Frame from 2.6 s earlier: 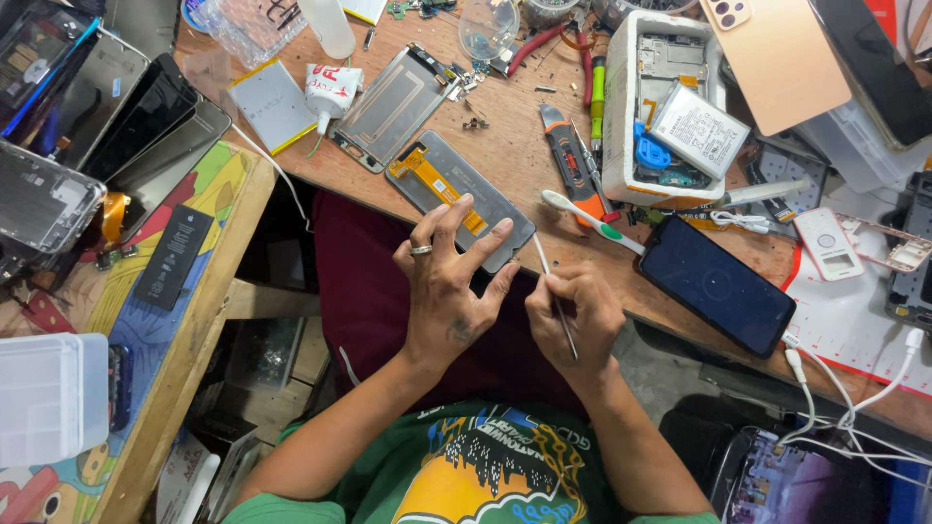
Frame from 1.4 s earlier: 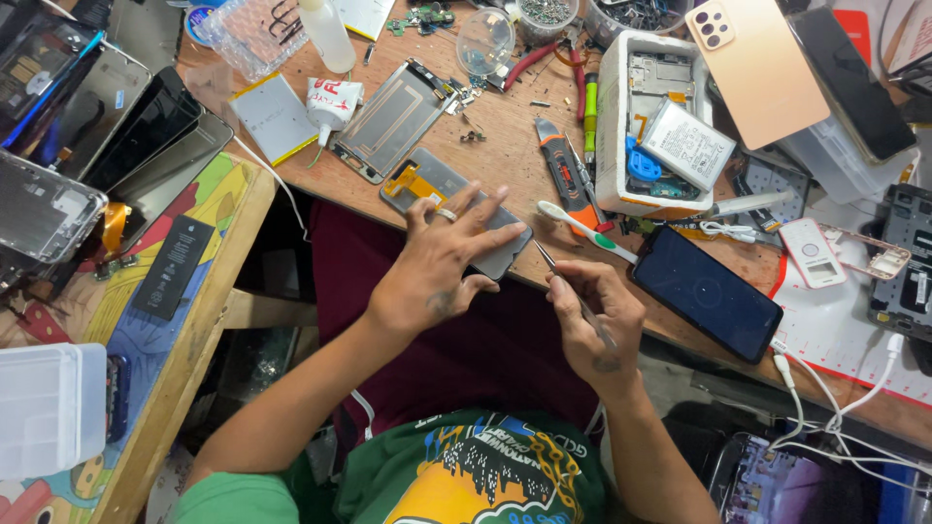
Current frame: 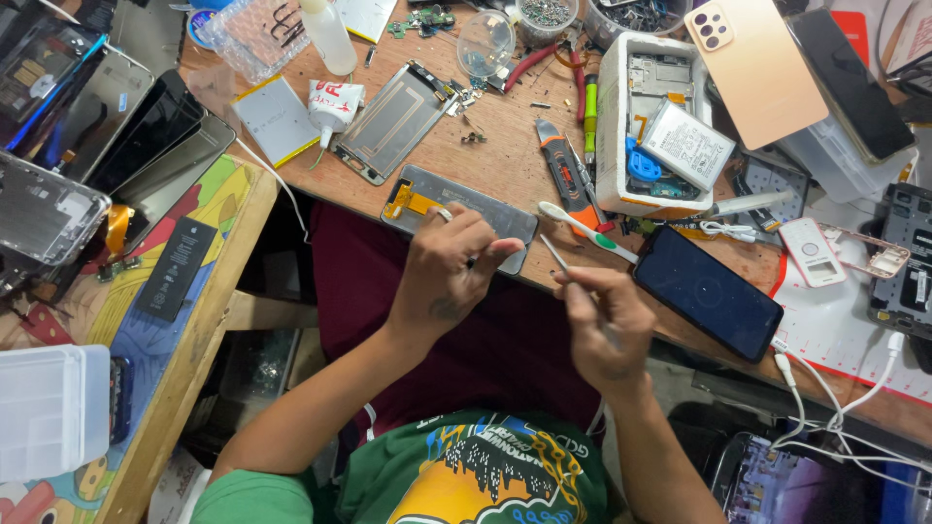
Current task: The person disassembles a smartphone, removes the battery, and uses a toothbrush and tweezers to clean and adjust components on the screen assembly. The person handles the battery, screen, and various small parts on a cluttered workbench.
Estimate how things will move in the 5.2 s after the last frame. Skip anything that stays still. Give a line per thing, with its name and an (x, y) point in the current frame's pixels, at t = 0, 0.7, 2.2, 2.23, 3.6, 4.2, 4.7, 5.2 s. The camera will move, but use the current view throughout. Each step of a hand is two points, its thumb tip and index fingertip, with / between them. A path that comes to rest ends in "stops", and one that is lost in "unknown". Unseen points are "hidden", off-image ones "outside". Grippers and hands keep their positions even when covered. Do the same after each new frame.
thin metal tweezers: (572, 279) (549, 299) (543, 291) (543, 292) (538, 276) (538, 289) (537, 275) (541, 270)
left hand: (511, 245)/(486, 252) (516, 240)/(523, 213) (518, 235)/(516, 215) stops
right hand: (578, 288)/(576, 279) (543, 290)/(547, 285) (534, 277)/(541, 280) (533, 277)/(541, 280) (530, 269)/(537, 272) (530, 278)/(539, 281) (526, 263)/(535, 269) (530, 264)/(539, 265)

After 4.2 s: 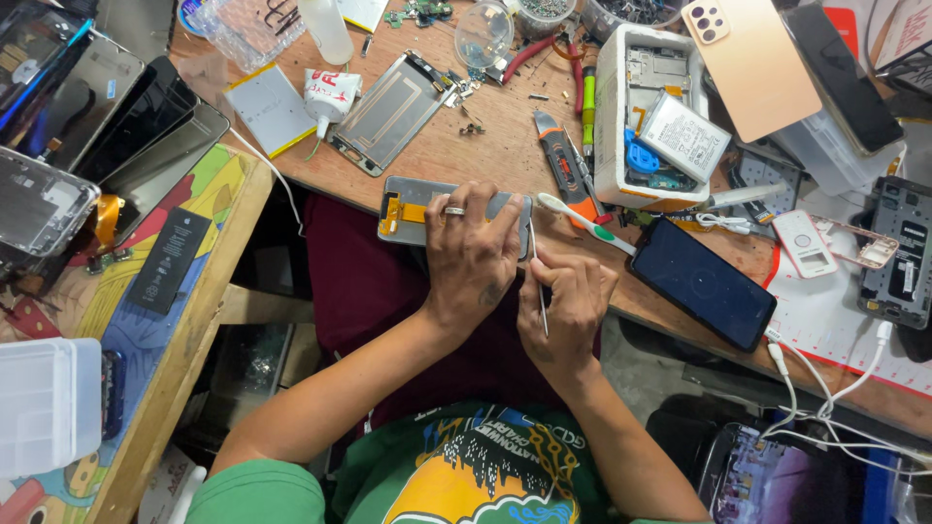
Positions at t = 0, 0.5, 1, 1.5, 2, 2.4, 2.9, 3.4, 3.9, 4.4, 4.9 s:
phone screen assembly with orange flex cable: (454, 218) (455, 218) (456, 216) (454, 219) (454, 214) (455, 214) (454, 212) (461, 205) stops
thin metal tweezers: (537, 277) (537, 262) (540, 258) (543, 256) (547, 266) (548, 269) (549, 260) (574, 281) (552, 303) (546, 312) (546, 308)
left hand: (520, 223)/(516, 197) (518, 224)/(515, 194) (518, 224)/(516, 196) (518, 223)/(517, 196) (519, 220)/(518, 196) (519, 221)/(519, 197) (519, 223)/(520, 198) (519, 259)/(518, 224) (502, 269)/(512, 238) (510, 264)/(517, 233) (509, 262)/(516, 233)
right hand: (529, 266)/(538, 269) (526, 251)/(534, 256) (529, 252)/(538, 252) (531, 246)/(541, 248) (534, 251)/(543, 256) (536, 254)/(545, 259) (538, 254)/(548, 255) (561, 275)/(569, 271) (543, 297)/(553, 299) stops

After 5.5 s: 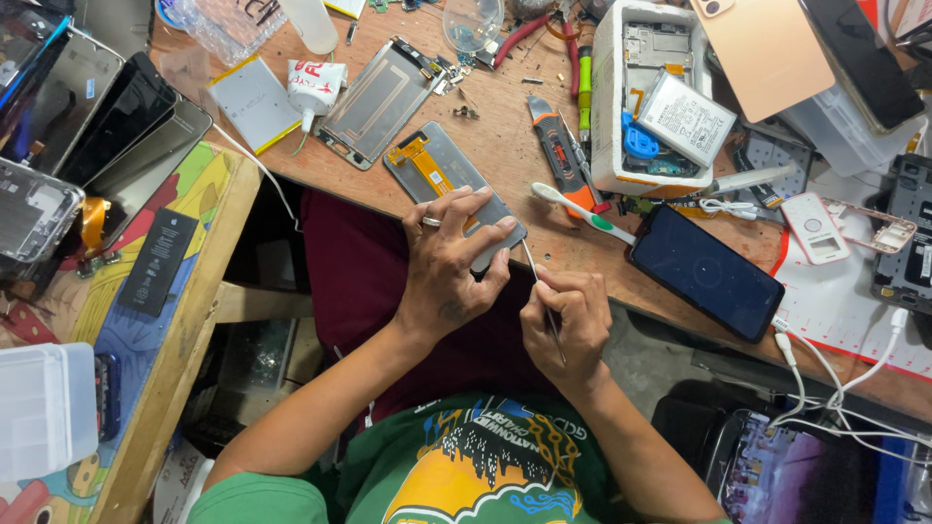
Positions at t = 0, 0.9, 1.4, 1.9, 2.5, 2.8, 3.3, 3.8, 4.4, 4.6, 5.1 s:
thin metal tweezers: (545, 303) (545, 291) (593, 267) (601, 271) (567, 261) (567, 259) (563, 267) (577, 266) (589, 271) (587, 286) (587, 263)
left hand: (504, 257)/(510, 227) (507, 250)/(511, 218) (496, 260)/(505, 229) (478, 258)/(485, 245) (485, 275)/(491, 263) (483, 276)/(490, 264) (480, 279)/(486, 268) (481, 281)/(485, 269) (478, 278)/(483, 268) (474, 270)/(478, 262) (474, 272)/(472, 259)
right hand: (536, 285)/(546, 296) (537, 275)/(547, 282) (576, 273)/(582, 249) (574, 261)/(552, 267) (535, 261)/(532, 267) (536, 260)/(531, 268) (534, 266)/(540, 282) (545, 272)/(542, 281) (548, 279)/(547, 291) (551, 291)/(546, 301) (552, 261)/(545, 260)

